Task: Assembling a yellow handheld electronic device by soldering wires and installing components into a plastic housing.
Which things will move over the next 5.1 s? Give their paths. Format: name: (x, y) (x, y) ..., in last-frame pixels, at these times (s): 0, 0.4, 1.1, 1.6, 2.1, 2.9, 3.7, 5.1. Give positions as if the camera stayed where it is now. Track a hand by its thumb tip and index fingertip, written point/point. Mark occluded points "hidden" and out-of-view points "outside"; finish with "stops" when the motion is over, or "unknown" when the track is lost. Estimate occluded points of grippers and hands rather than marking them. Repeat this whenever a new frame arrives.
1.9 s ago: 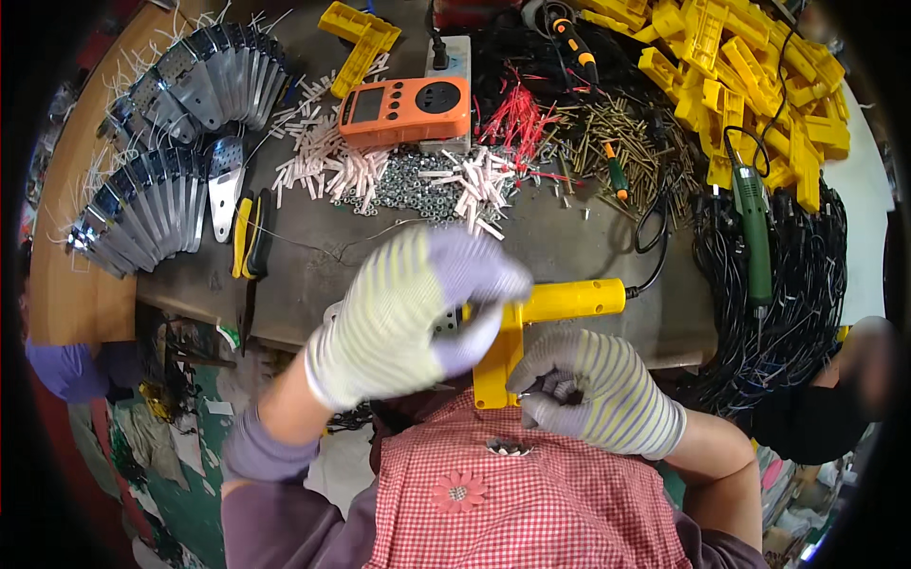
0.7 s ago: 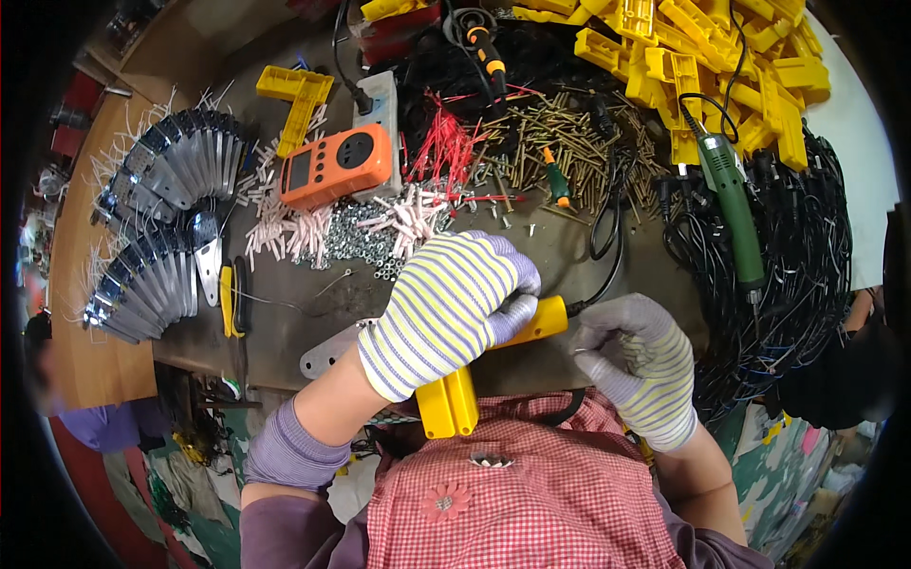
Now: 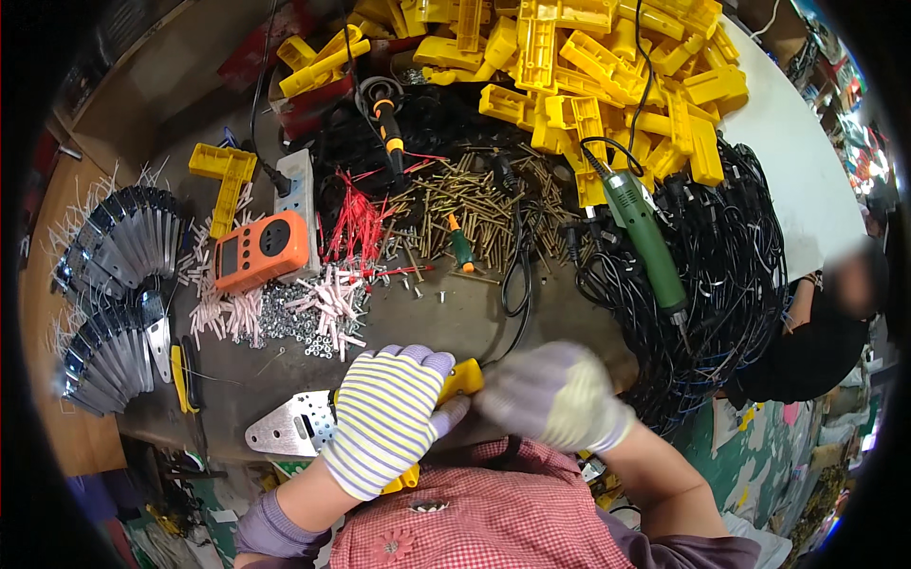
yellow corded heating tool with metal plate: (382, 410) (384, 403) (385, 402) (388, 403) (389, 399) (403, 363) (411, 374) (456, 409)
green electric screwdriver: (645, 245) (657, 227) (648, 310) (576, 328) (595, 365) (643, 491) (554, 481) (399, 425)
left hand: (454, 411)/(444, 365) (468, 397)/(459, 353) (473, 397)/(455, 367) (472, 401)/(447, 378) (466, 399)/(451, 356) (477, 347)/(461, 307) (415, 391)/(400, 351) (445, 423)/(435, 379)
right hand: (520, 390)/(505, 369) (667, 265)/(684, 208) (654, 362)/(558, 234) (530, 423)/(458, 310) (529, 421)/(491, 321) (558, 514)/(553, 364) (464, 510)/(486, 414) (390, 501)/(392, 390)

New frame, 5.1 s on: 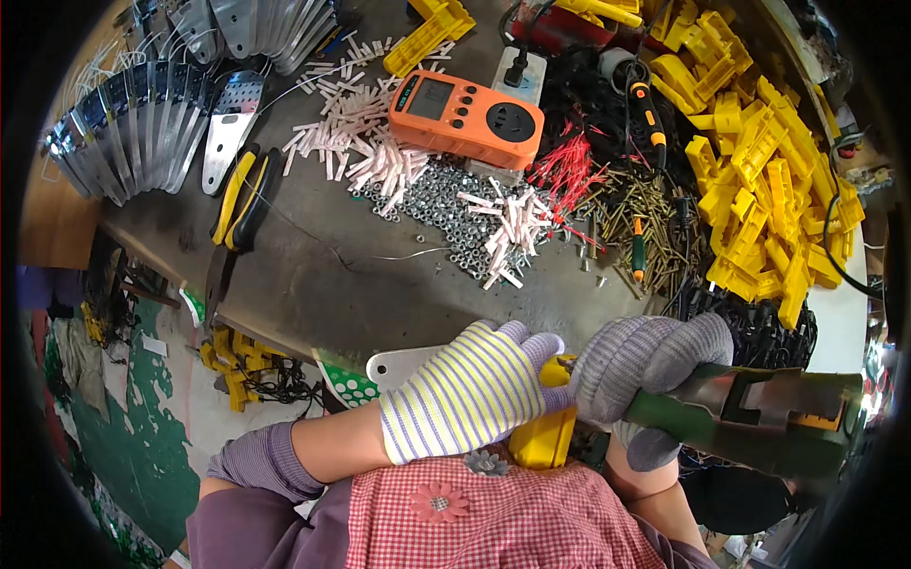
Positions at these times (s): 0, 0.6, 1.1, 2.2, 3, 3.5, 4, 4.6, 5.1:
yellow corded heating tool with metal plate: (530, 384) (515, 377) (505, 373) (510, 378) (507, 379) (509, 375) (509, 375) (499, 373) (497, 370)
green electric screwdriver: (740, 420) (743, 382) (700, 371) (684, 358) (690, 368) (708, 398) (692, 409) (674, 410) (672, 410)
left hand: (544, 399)/(548, 352) (486, 363)/(496, 329) (413, 238)/(411, 232) (478, 373)/(478, 345) (471, 370)/(474, 346) (449, 291)/(444, 272) (432, 304)/(440, 300) (461, 399)/(452, 391) (453, 399)/(449, 386)
right hand: (619, 486)/(656, 378) (806, 381)/(789, 318) (751, 370)/(735, 340) (756, 354)/(732, 321) (759, 374)/(734, 348) (759, 405)/(751, 359) (739, 413)/(726, 376) (742, 404)/(716, 384) (741, 401)/(715, 380)

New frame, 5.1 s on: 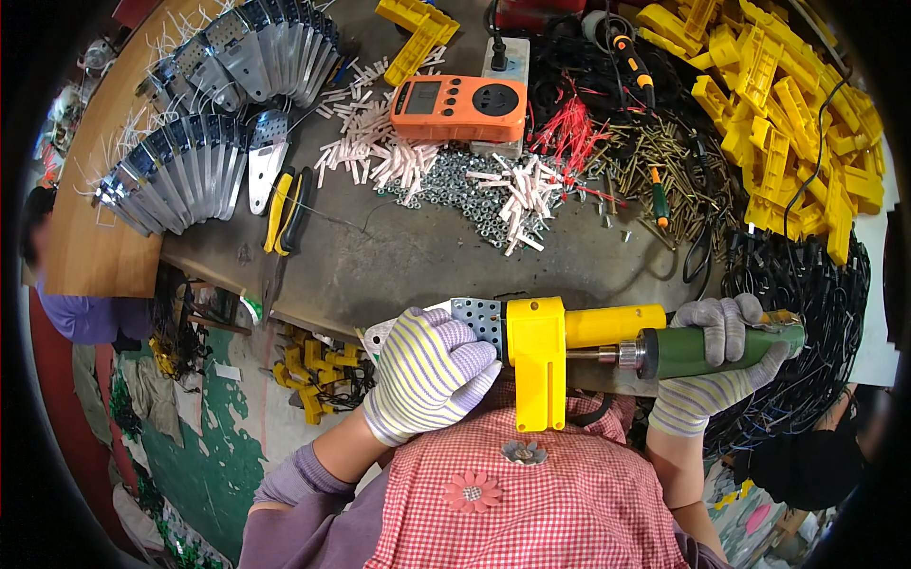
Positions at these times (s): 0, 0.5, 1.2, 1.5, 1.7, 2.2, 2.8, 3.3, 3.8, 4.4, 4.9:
yellow corded heating tool with metal plate: (530, 334) (522, 330) (522, 327) (520, 324) (504, 324) (511, 320) (467, 302) (452, 281) (442, 282) stops
green electric screwdriver: (705, 350) (700, 340) (700, 342) (703, 352) (707, 335) (773, 295) (782, 299) stops
green and white dot sticker sheet: (393, 367) (393, 367) (393, 367) (393, 367) (393, 367) (393, 367) (393, 367) (393, 367) (393, 367) (430, 364) (409, 358)
left hand: (490, 368)/(484, 354) (485, 366)/(483, 344) (486, 361)/(483, 341) (478, 360)/(483, 349) (456, 354)/(458, 348) (459, 358)/(461, 331) (406, 322)/(386, 277) (387, 273)/(378, 256) (376, 277)/(367, 252) (420, 382)/(423, 363) (423, 377)/(423, 358)
right hand: (792, 342)/(758, 319) (790, 331)/(752, 311) (793, 328)/(754, 304) (784, 359)/(737, 324) (769, 341)/(730, 299) (766, 307)/(798, 279) (718, 123)/(729, 105) (490, 71)/(503, 57) (482, 77)/(491, 63) (446, 350)/(447, 336) (427, 381)/(429, 367)

